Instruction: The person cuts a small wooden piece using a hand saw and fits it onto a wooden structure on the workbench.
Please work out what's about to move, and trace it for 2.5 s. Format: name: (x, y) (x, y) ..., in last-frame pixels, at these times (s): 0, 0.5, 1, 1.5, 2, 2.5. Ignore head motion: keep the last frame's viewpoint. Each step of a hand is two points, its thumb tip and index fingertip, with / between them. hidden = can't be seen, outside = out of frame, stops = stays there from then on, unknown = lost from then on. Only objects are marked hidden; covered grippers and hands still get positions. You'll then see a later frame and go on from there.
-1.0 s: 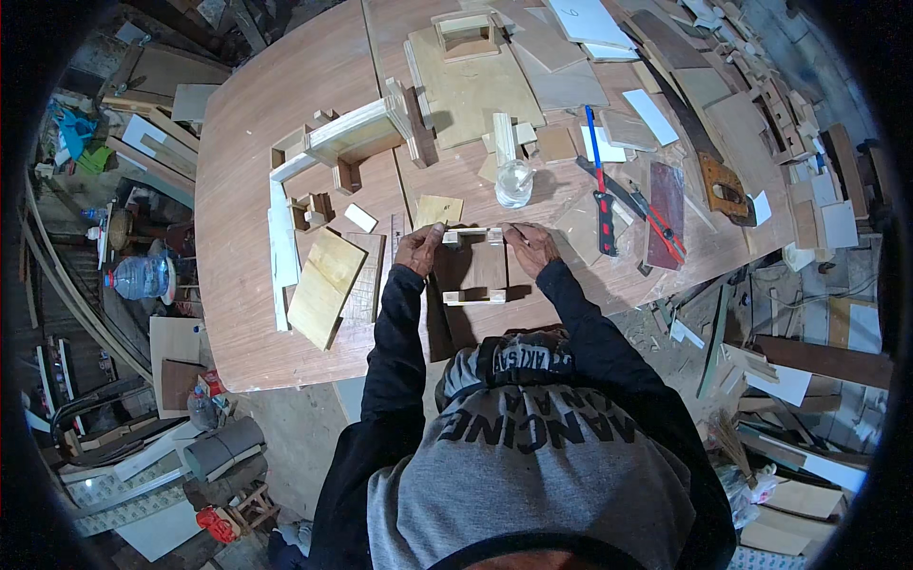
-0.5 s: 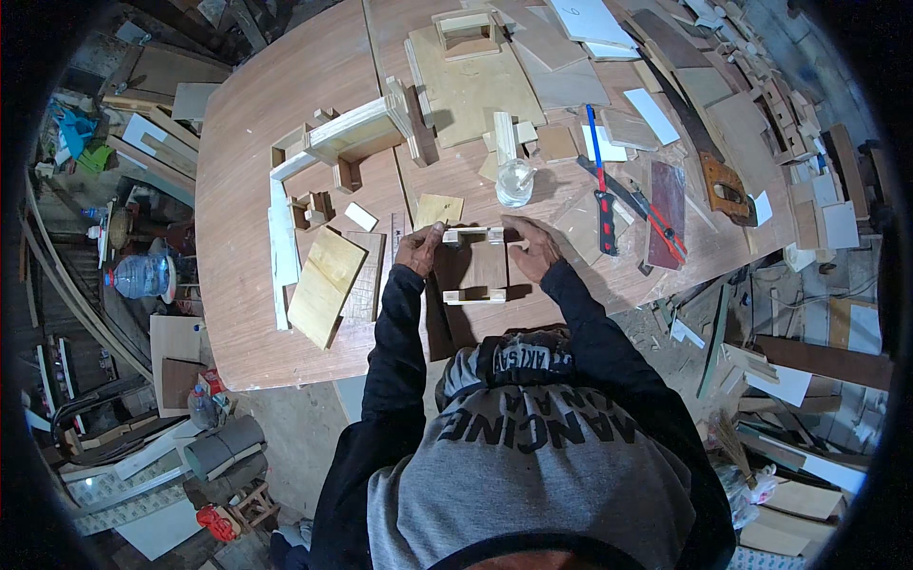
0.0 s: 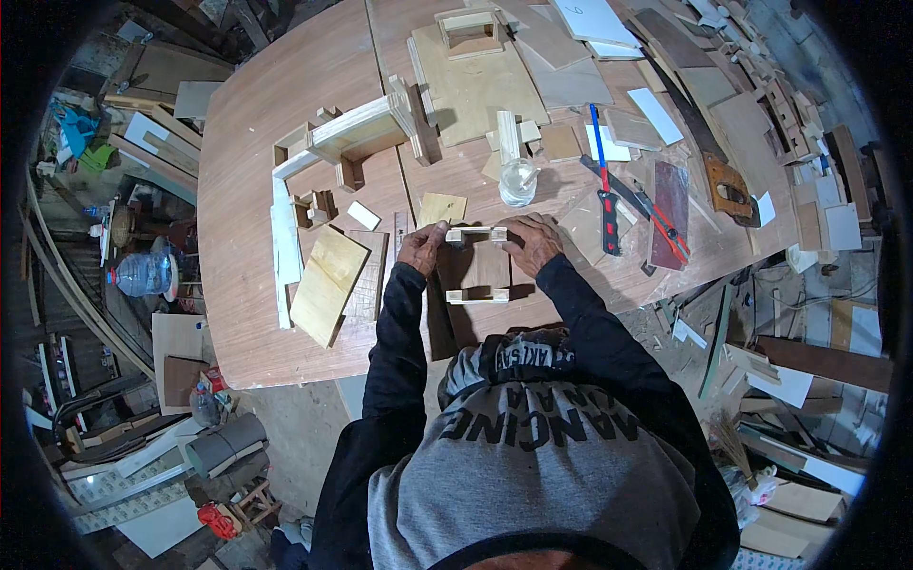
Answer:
left hand: (444, 226)/(450, 230) (443, 226)/(449, 228) (441, 225)/(445, 243) (442, 225)/(440, 247) (442, 225)/(439, 246) (441, 227)/(448, 235)

